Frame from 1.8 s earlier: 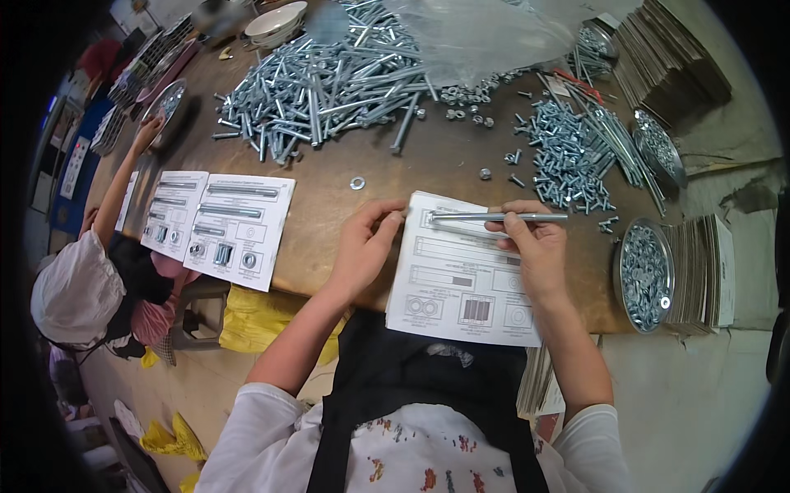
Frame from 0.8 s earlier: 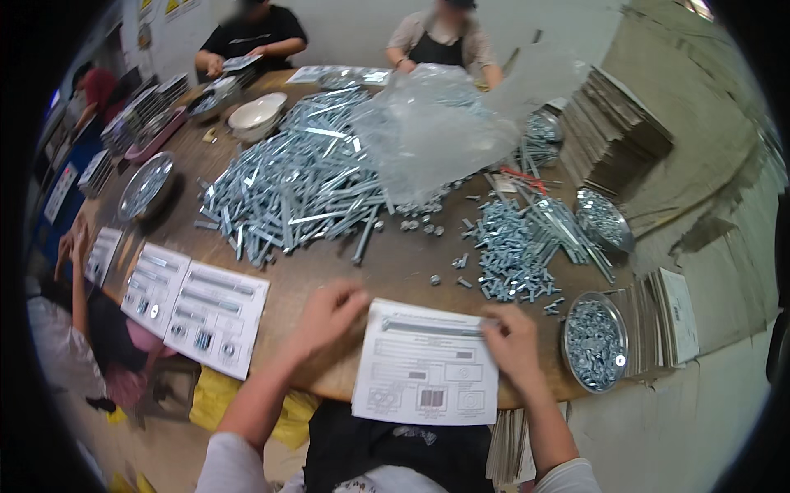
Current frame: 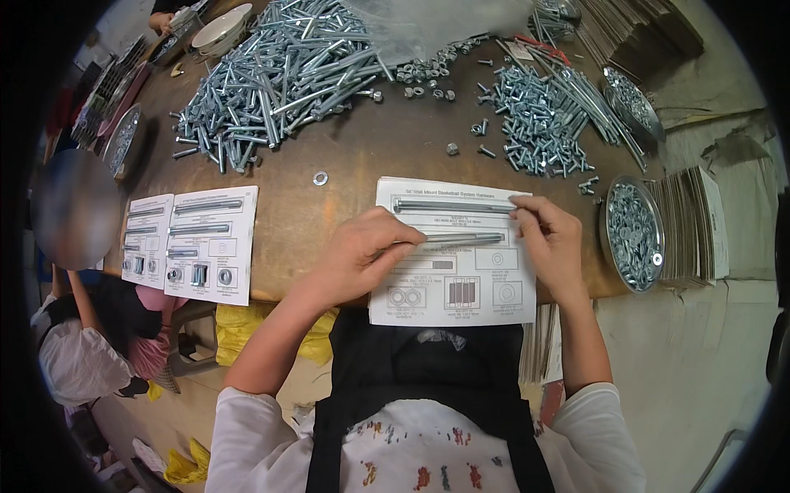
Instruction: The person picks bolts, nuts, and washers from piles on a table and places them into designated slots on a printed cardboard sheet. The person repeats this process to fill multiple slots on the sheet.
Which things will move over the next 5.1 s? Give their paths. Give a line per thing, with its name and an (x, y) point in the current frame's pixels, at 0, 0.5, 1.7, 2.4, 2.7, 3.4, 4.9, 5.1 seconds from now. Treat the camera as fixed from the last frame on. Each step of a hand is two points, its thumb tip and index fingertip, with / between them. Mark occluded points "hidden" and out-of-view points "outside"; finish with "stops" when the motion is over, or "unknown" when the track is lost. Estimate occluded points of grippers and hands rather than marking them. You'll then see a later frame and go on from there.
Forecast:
steel hex nut: (452, 148) (452, 148) (452, 148) (452, 148) (454, 138) (399, 291) (384, 294) (384, 294)
steel hex nut: (476, 128) (476, 128) (476, 128) (476, 128) (478, 131) (415, 296) (400, 296) (400, 296)
left hand: (407, 250)/(415, 237) (398, 250)/(394, 229) (386, 272)/(382, 255) (425, 167)/(419, 152) (451, 147)/(443, 138) (395, 313)/(398, 297) (495, 192)/(503, 178) (493, 164)/(500, 162)
right hand: (515, 217)/(511, 202) (498, 243)/(497, 233) (451, 278)/(449, 259) (492, 149)/(486, 137) (477, 136)/(481, 131) (422, 310)/(419, 289) (543, 185)/(541, 171) (531, 157)/(533, 154)

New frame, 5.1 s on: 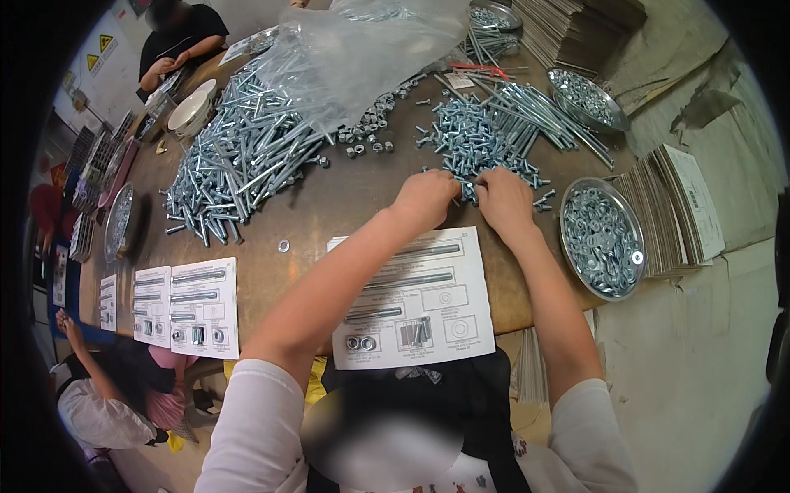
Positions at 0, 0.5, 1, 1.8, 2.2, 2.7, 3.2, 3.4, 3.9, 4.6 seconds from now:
left hand: (443, 204)/(451, 199) (404, 334)/(395, 325) (418, 349)/(414, 324) (414, 350)/(407, 343) (420, 350)/(411, 323) (418, 351)/(410, 323) (403, 350)/(405, 344) (404, 351)/(406, 346) (388, 354)/(386, 346) (419, 373)/(421, 368)
right hand: (479, 188)/(482, 184) (421, 314)/(425, 312) (437, 323)/(435, 318) (434, 324)/(430, 320) (432, 324)/(428, 318) (434, 328)/(429, 317) (427, 347)/(418, 320) (426, 349)/(414, 321) (486, 306)/(488, 270) (618, 252)/(624, 249)

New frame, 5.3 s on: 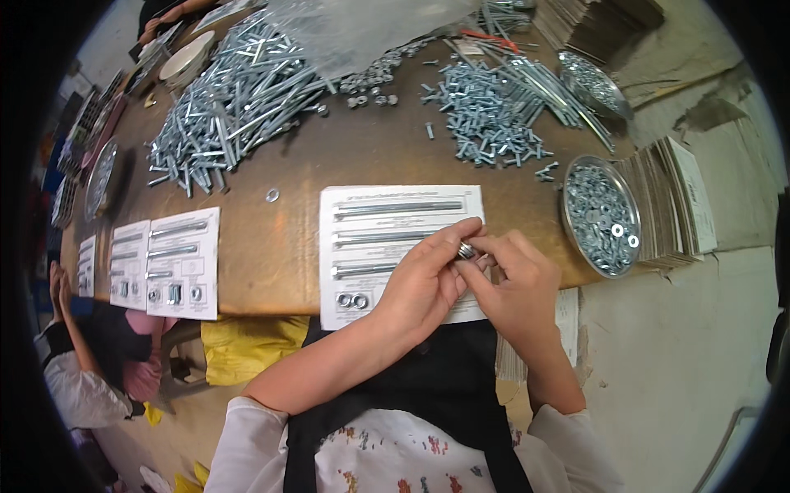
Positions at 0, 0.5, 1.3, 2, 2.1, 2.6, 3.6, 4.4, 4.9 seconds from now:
printed cardboard sheet: (400, 256) (400, 256) (400, 256) (400, 256) (400, 256) (395, 259) (280, 254) (266, 256) (204, 272)
printed cardboard sheet with hardware: (181, 263) (181, 263) (181, 263) (181, 263) (181, 263) (181, 263) (181, 263) (181, 263) (135, 278)
stack of steel washers: (467, 250) (467, 268) (474, 284) (145, 291) stops
single steel washer: hidden hidden hidden (596, 265) (615, 228) hidden hidden hidden hidden
left hand: (455, 233)/(480, 225) (454, 247)/(482, 240) (475, 371)/(485, 384) (472, 286)/(506, 298) (462, 322)/(484, 324) (344, 330)/(338, 317) (244, 317)/(243, 307) (240, 316)/(246, 311) (190, 316)/(195, 314)
right hand: (471, 265)/(476, 239) (469, 282)/(462, 236) (472, 295)/(463, 265) (568, 264)/(571, 249) (588, 224)/(590, 206) (491, 195)/(489, 183) (361, 182)/(359, 174) (345, 183)/(343, 178) (276, 205)/(272, 202)

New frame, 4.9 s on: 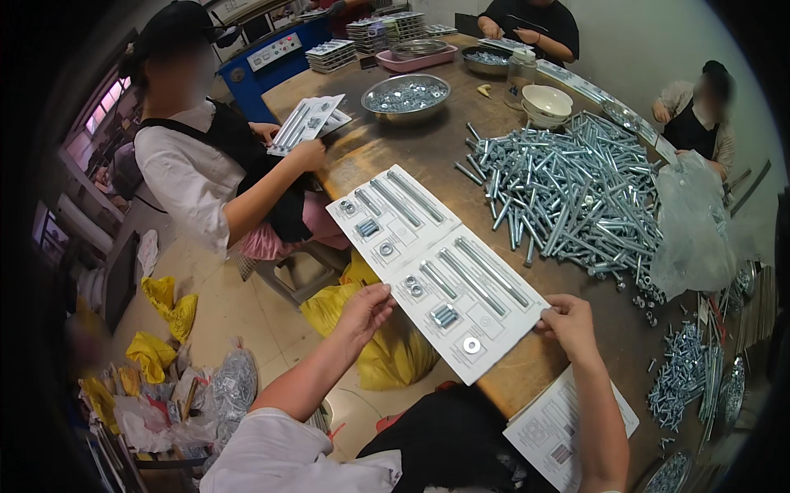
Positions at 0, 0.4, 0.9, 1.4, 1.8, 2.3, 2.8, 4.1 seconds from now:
printed cardboard sheet: (467, 302) (418, 244) (380, 198) (425, 230) stops
printed cardboard sheet with hardware: (393, 219) (360, 178) (363, 173) stops
long steel bolt: hidden hidden hidden hidden (690, 385) (675, 410) (607, 399) (600, 398)
left hand: (385, 286)/(388, 287) (347, 229)/(350, 229) (330, 197)/(341, 200) (444, 317)/(447, 318) (545, 393)/(549, 390) (566, 378)/(569, 376) (567, 371)/(577, 360) (576, 313)/(577, 311)
right hand: (543, 312)/(539, 303) (480, 267)/(489, 248) (437, 231)/(435, 215) (689, 392)/(689, 390) (683, 379)/(680, 391) (661, 409)/(662, 405) (605, 390)/(602, 382) (628, 446)/(635, 437)

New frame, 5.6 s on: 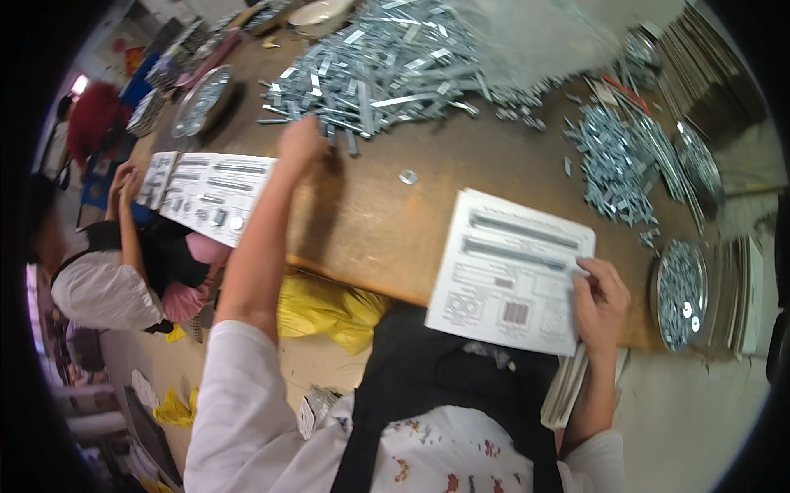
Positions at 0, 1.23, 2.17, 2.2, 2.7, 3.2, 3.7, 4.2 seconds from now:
pair of steel hex nuts: hidden hidden (507, 169) (505, 187) (466, 307) (466, 304) (466, 304) hidden
bunch of small screws: hidden hidden hidden hidden hidden (612, 208) (607, 203) (538, 319)
left hand: (323, 144)/(312, 132) (452, 285)/(455, 268) (432, 189)/(429, 193) (432, 189)/(429, 193) (450, 322)/(456, 295) (513, 203)/(522, 191) (545, 172)/(547, 170) (515, 336)/(509, 323)
right hand: (581, 278)/(582, 264) (508, 296)/(511, 283) (510, 178)/(508, 170) (509, 199)/(505, 188) (469, 323)/(467, 301) (607, 218)/(610, 207) (603, 209)/(606, 202) (540, 321)/(536, 304)

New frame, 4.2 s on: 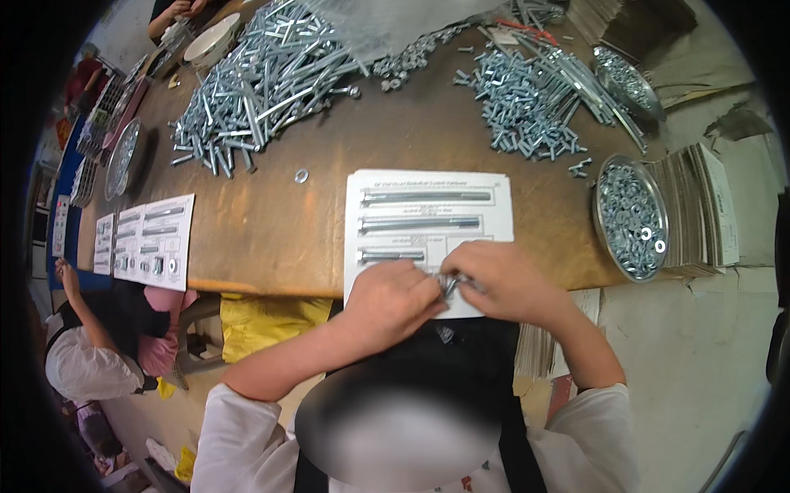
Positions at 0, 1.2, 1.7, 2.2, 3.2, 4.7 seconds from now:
bunch of small screws: (448, 285) (417, 280) (435, 282) (433, 284) (420, 283) (420, 283)
left hand: (441, 306)/(428, 294) (406, 296)/(398, 285) (431, 301)/(429, 274) (427, 301)/(427, 273) (459, 300)/(474, 277) (469, 208)/(496, 204)
right hand: (465, 284)/(454, 268) (431, 274)/(429, 267) (454, 274)/(448, 267) (450, 280)/(445, 270) (613, 218)/(617, 217) (482, 246)/(492, 235)

